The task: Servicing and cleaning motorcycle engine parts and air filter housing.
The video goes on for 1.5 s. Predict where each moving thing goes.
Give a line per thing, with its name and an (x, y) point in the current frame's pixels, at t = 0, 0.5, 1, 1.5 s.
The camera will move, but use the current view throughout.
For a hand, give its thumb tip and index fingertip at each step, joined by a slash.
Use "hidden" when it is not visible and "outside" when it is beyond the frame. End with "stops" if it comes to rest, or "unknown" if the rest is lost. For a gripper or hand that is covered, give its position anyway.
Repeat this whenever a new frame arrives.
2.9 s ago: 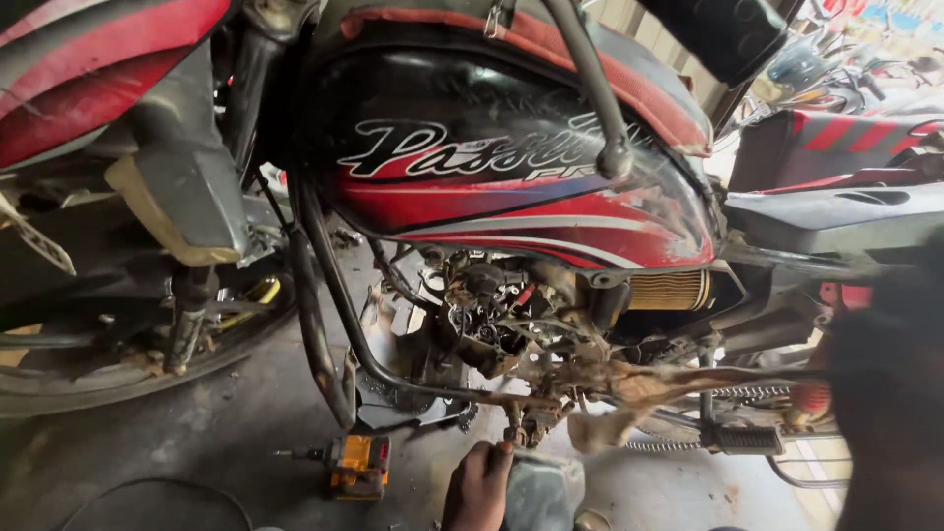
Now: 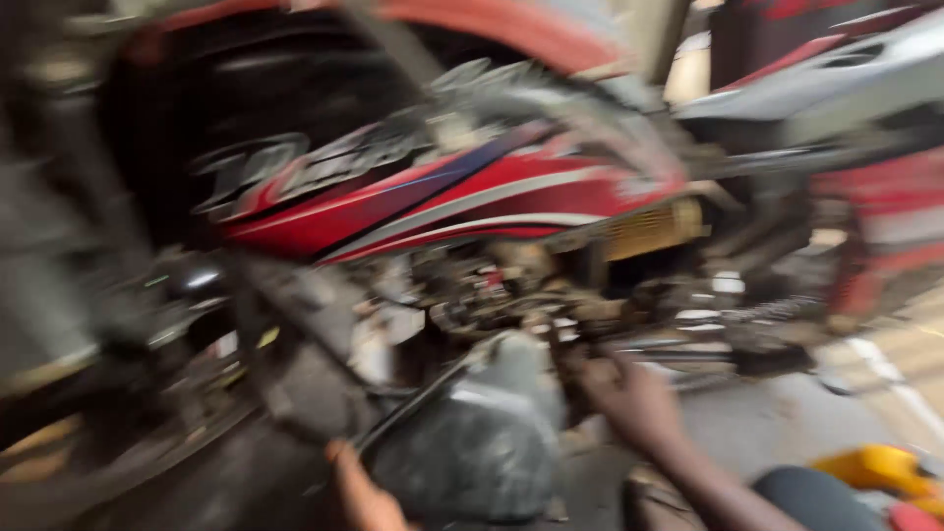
grey metal engine cover: (469, 435) (482, 432) (485, 428) (475, 417)
left hand: (365, 477)/(406, 463) (430, 424)/(456, 425) (469, 440)/(497, 432) (442, 426)/(481, 406)
right hand: (587, 377)/(604, 348) (480, 517)/(463, 486) (482, 465)/(470, 430) (477, 480)/(464, 453)

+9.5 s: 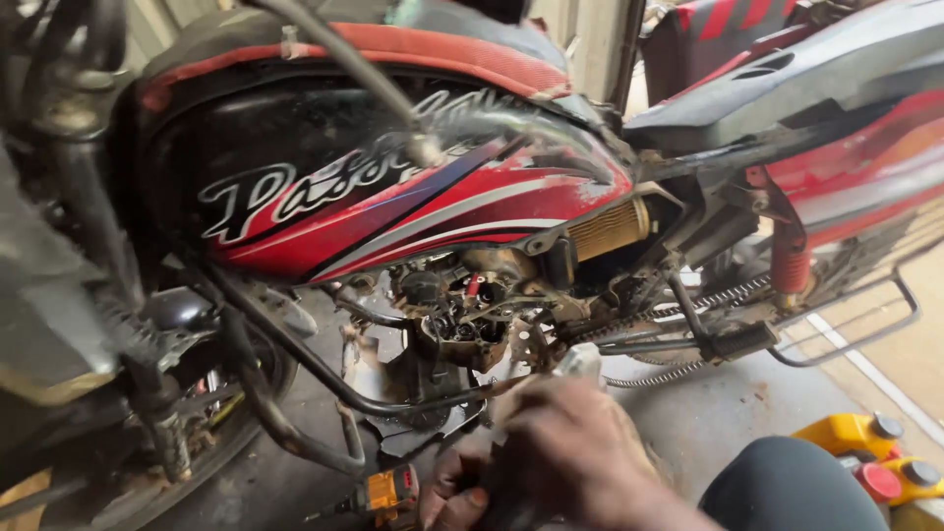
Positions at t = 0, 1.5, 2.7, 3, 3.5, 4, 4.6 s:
grey metal engine cover: (509, 428) (526, 371) (577, 464) (584, 463) (545, 442) (554, 409) (598, 455)
dirty beige rag: (568, 376) (540, 462) hidden hidden (564, 508) (565, 448) (530, 483)
left hand: outside/(484, 502) (473, 502)/(456, 434) (490, 449)/(482, 465) (502, 453)/(485, 480) (467, 443)/(458, 452) (471, 439)/(481, 457) (484, 439)/(509, 474)
right hand: (529, 445)/(515, 416) (542, 468)/(530, 442) (523, 510)/(496, 471) (533, 516)/(495, 473) (578, 497)/(569, 470) (586, 413)/(584, 391) (529, 502)/(528, 480)

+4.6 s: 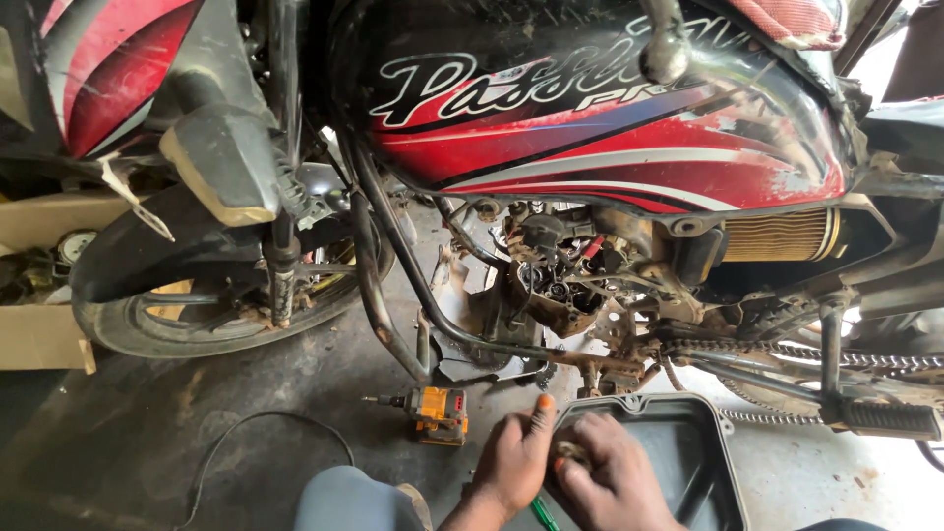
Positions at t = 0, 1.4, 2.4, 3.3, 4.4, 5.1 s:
grey metal engine cover: (656, 460) (534, 311) (600, 346) (536, 319) (566, 329) (490, 294)
dirty beige rag: (572, 454) hidden hidden (617, 465) (562, 440) (543, 516)
left hand: (546, 395)/(553, 437) (515, 396)/(540, 389) (547, 412)/(538, 375) (502, 380)/(497, 365) (527, 407)/(517, 375) (467, 378)/(472, 360)

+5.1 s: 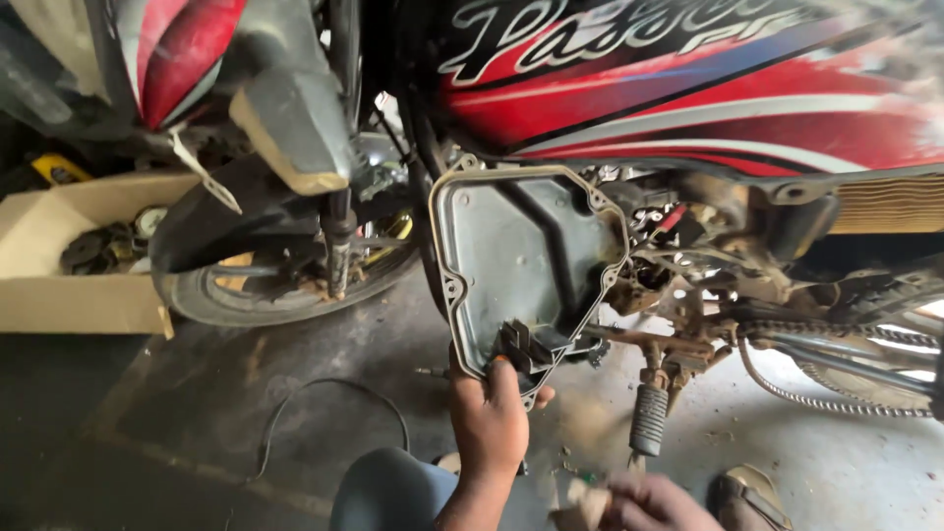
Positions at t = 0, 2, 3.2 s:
grey metal engine cover: (527, 273) (592, 305) (609, 316)
dirty beige rag: (584, 506) (592, 501) (650, 455)
green-handled screwdriver with yellow shaft: (590, 478) (668, 476) (775, 421)
left hand: (503, 361)/(508, 342) (526, 381)/(530, 369) (578, 405)/(562, 373)
right hand: (601, 506)/(594, 505) (681, 459)/(642, 451) (735, 431)/(720, 423)

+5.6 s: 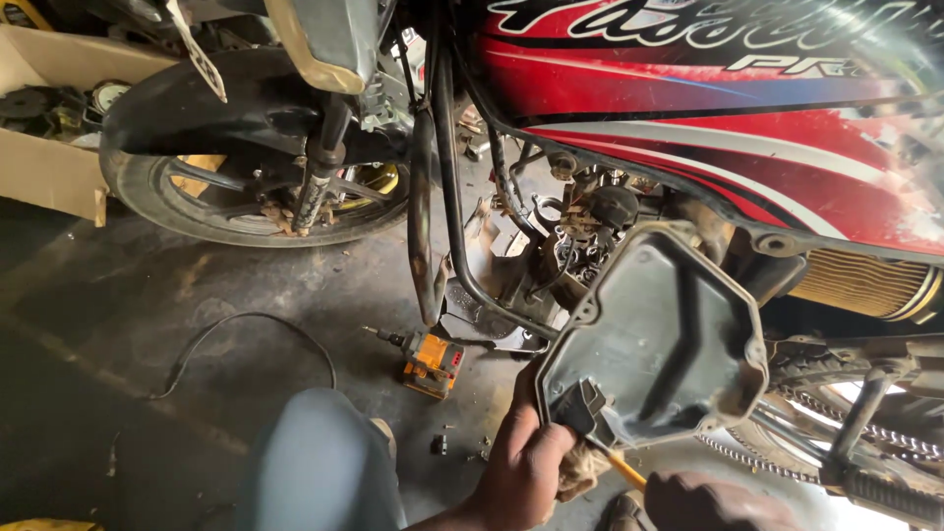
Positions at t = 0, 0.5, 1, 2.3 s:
grey metal engine cover: (656, 339) (639, 333) (634, 330) (636, 323)
dirty beige rag: (581, 469) (576, 436) stops
left hand: (569, 417)/(571, 361) (542, 395)/(544, 351) (544, 395)/(535, 348) (544, 388)/(532, 352)

